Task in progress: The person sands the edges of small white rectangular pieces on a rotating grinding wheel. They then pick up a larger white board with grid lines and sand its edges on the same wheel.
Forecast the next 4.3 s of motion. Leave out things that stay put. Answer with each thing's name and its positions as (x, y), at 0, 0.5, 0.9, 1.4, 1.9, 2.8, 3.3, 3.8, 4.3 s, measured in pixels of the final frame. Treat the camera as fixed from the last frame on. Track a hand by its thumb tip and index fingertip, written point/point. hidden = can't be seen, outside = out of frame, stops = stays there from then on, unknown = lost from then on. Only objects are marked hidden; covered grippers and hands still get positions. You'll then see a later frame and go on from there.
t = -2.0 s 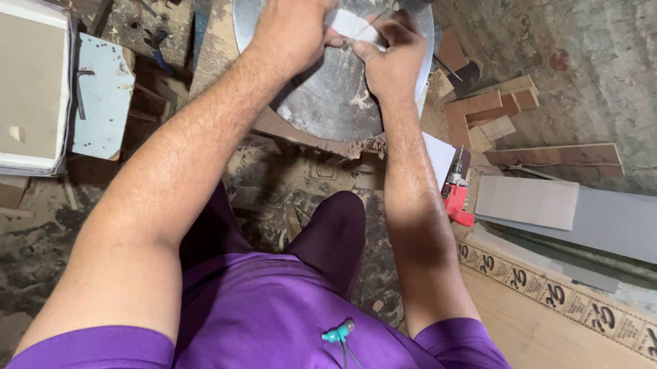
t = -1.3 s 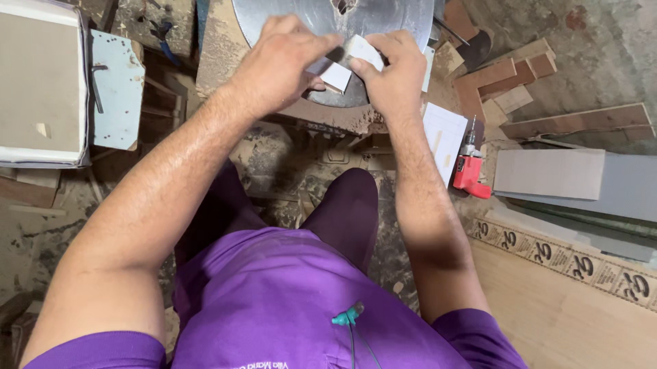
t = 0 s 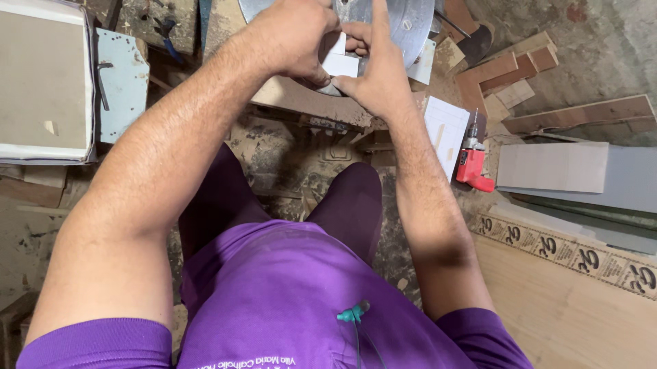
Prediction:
white-faced wooden strip: (341, 66) (176, 74) (55, 110) (61, 57) stops
small white-faced wooden block: (337, 44) (154, 63) (43, 118) (47, 62) (42, 52) stops
long white-faced wooden strip with pencil lines: hidden hidden hidden hidden hidden (428, 137) (456, 135) (331, 69) (319, 49)
left hand: (320, 85)/(323, 35) (183, 94)/(151, 62) (79, 122)/(42, 121) (86, 69)/(42, 61) (88, 113)/(59, 107) (273, 185)/(266, 168) (285, 182)/(279, 167) (312, 110)/(307, 80) (323, 67)/(318, 39)
right hand: (336, 77)/outside (365, 60)/(379, 40) (381, 62)/(388, 59) (378, 74)/(376, 67) (361, 61)/(366, 61) (422, 162)/(438, 165) (438, 157)/(444, 155) (343, 102)/(362, 71) (347, 66)/(350, 61)

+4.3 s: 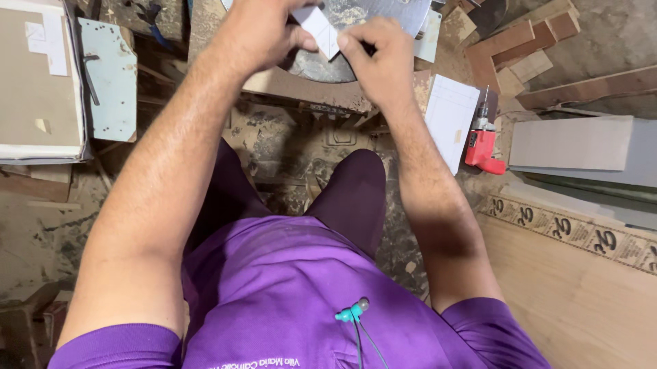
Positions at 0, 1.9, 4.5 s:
long white-faced wooden strip with pencil lines: (313, 23) (336, 17) outside
right hand: (343, 39)/(347, 34) (352, 1)/(360, 15) outside

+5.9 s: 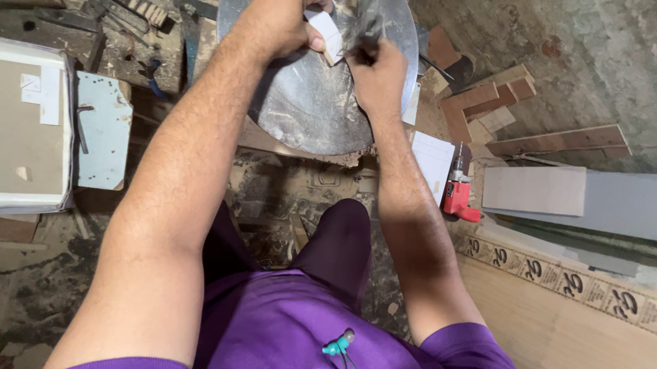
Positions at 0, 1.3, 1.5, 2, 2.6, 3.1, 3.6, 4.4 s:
long white-faced wooden strip with pencil lines: (323, 29) (294, 35) (290, 77) (310, 86) (310, 70) (310, 63) stops
small triangular wood offcut: hidden (338, 53) (335, 90) hidden hidden hidden hidden hidden
left hand: (325, 42)/(325, 5) (296, 43)/(297, 7) (293, 91)/(295, 59) (313, 99)/(306, 75) (319, 86)/(307, 59) (320, 79)/(308, 58) stops
right hand: (352, 50)/(354, 48) (352, 52)/(351, 49) (344, 83)/(345, 82) (326, 112)/(337, 86) (333, 91)/(339, 68) (334, 84)/(343, 61) stops

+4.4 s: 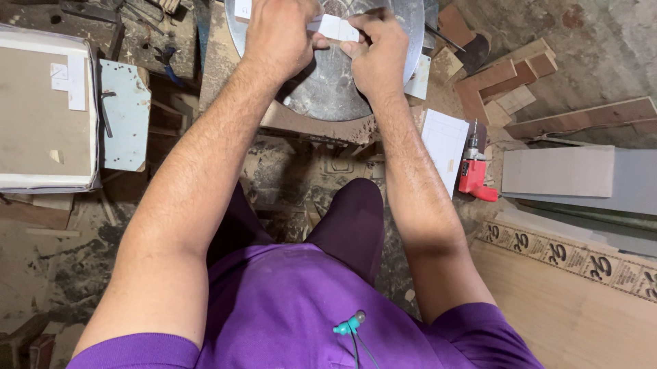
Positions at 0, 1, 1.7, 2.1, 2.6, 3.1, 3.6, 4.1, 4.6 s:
long white-faced wooden strip with pencil lines: (317, 24) (319, 16) (316, 12) (316, 8) (315, 5) (314, 1) (297, 29) (312, 43) (312, 35)
small white-faced wooden block: hidden hidden hidden hidden hidden (349, 34) (351, 51) (347, 54) (347, 46)
left hand: (329, 38)/(314, 19) (323, 26)/(314, 7) (327, 27)/(315, 0) (328, 25)/outside (327, 20)/outside (303, 13)/outside (288, 28)/outside (320, 57)/(316, 33) (319, 50)/(313, 25)
right hand: (343, 45)/(350, 22) (345, 36)/(352, 15) (340, 36)/(354, 13) (339, 29)/(354, 7) (337, 26)/(351, 11) (342, 44)/(354, 24) (346, 64)/(354, 45) (331, 68)/(343, 41) (337, 60)/(345, 34)

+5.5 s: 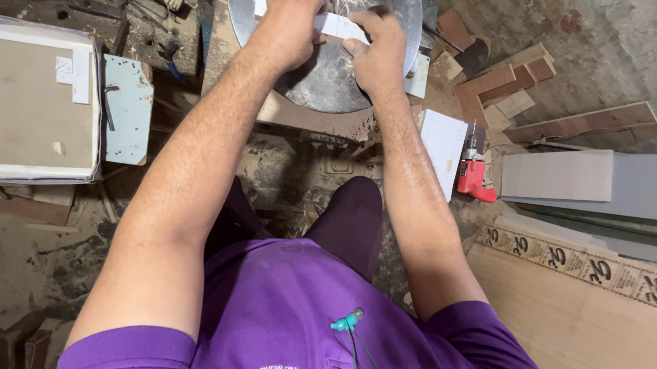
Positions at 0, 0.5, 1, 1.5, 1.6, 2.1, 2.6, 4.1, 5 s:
long white-faced wooden strip with pencil lines: (322, 22) (323, 23) (321, 22) (321, 23) (322, 25) (321, 23) (321, 17) (322, 9) (339, 90)
small white-faced wooden block: (355, 32) (355, 31) (352, 30) (353, 31) (352, 32) (352, 30) (351, 27) (348, 17) (355, 57)
left hand: (323, 39)/(319, 15) (317, 34)/(320, 10) (319, 35)/(318, 13) (314, 38)/(315, 16) (313, 36)/(315, 15) (317, 39)/(314, 17) (316, 31)/(315, 12) (311, 21)/(315, 1) (325, 94)/(338, 61)
right hand: (344, 45)/(352, 18) (344, 42)/(353, 18) (343, 42)/(351, 17) (342, 44)/(350, 17) (342, 44)/(349, 18) (341, 41)/(348, 15) (341, 38)/(352, 13) (339, 27)/(350, 7) (348, 71)/(356, 46)

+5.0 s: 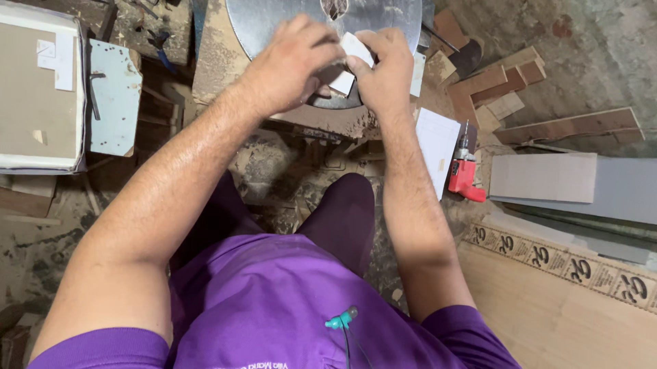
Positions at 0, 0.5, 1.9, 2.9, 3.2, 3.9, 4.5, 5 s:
long white-faced wooden strip with pencil lines: (340, 81) (332, 70) (14, 104) (40, 69) stops
small white-faced wooden block: (356, 48) (338, 49) outside (18, 60) stops
left hand: (325, 85)/(339, 51) (333, 86)/(333, 13) (41, 114)/outside (4, 78)/outside (52, 133)/(32, 128) (83, 129)/(79, 116) (78, 113)/(75, 102) (73, 123)/(59, 107)
right hand: (349, 62)/(358, 38) (338, 54)/(337, 30) (381, 62)/(385, 59) (388, 61)/(391, 69) (393, 57)/(396, 63) (391, 65)/(392, 70) (391, 65)/(391, 72) (379, 67)/(383, 72)

